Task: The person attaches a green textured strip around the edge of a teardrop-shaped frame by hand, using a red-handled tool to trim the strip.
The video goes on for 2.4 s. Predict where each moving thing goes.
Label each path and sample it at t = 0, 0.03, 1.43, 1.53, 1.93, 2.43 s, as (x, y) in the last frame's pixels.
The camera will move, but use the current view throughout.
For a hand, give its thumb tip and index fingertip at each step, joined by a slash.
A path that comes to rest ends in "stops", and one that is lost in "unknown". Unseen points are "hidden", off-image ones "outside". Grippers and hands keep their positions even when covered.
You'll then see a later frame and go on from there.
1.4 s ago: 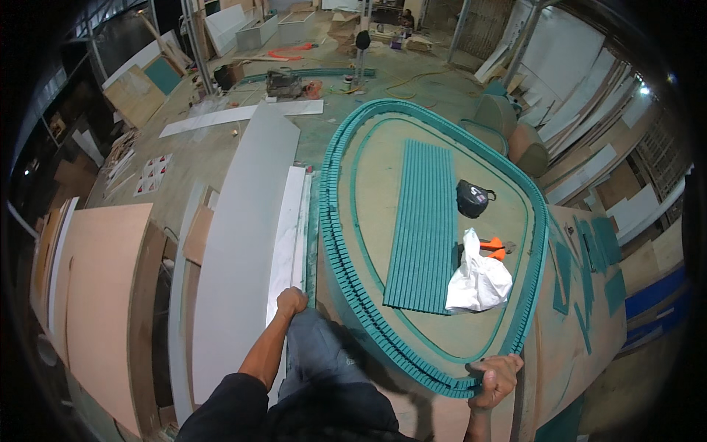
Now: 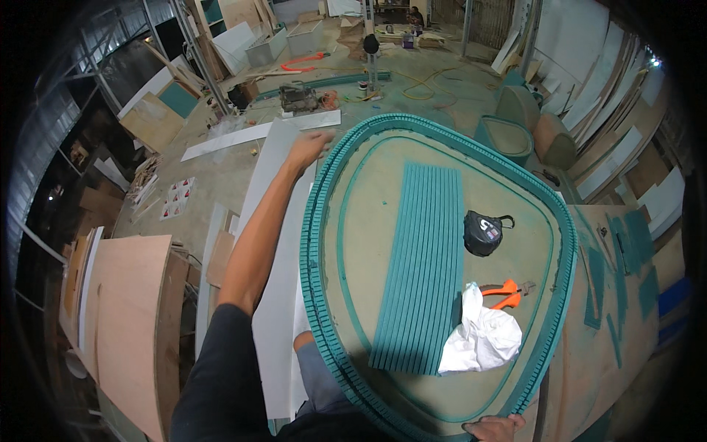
teardrop-shaped wooden frame with green ribbed edge: (436, 271) (432, 270) (445, 283) (441, 287) (447, 299) (445, 299)
left hand: (325, 134)/(327, 143) (333, 124)/(334, 134) (347, 144)/(336, 157) (336, 152)/(325, 159) (324, 176)/(320, 189) (317, 180)/(303, 200)

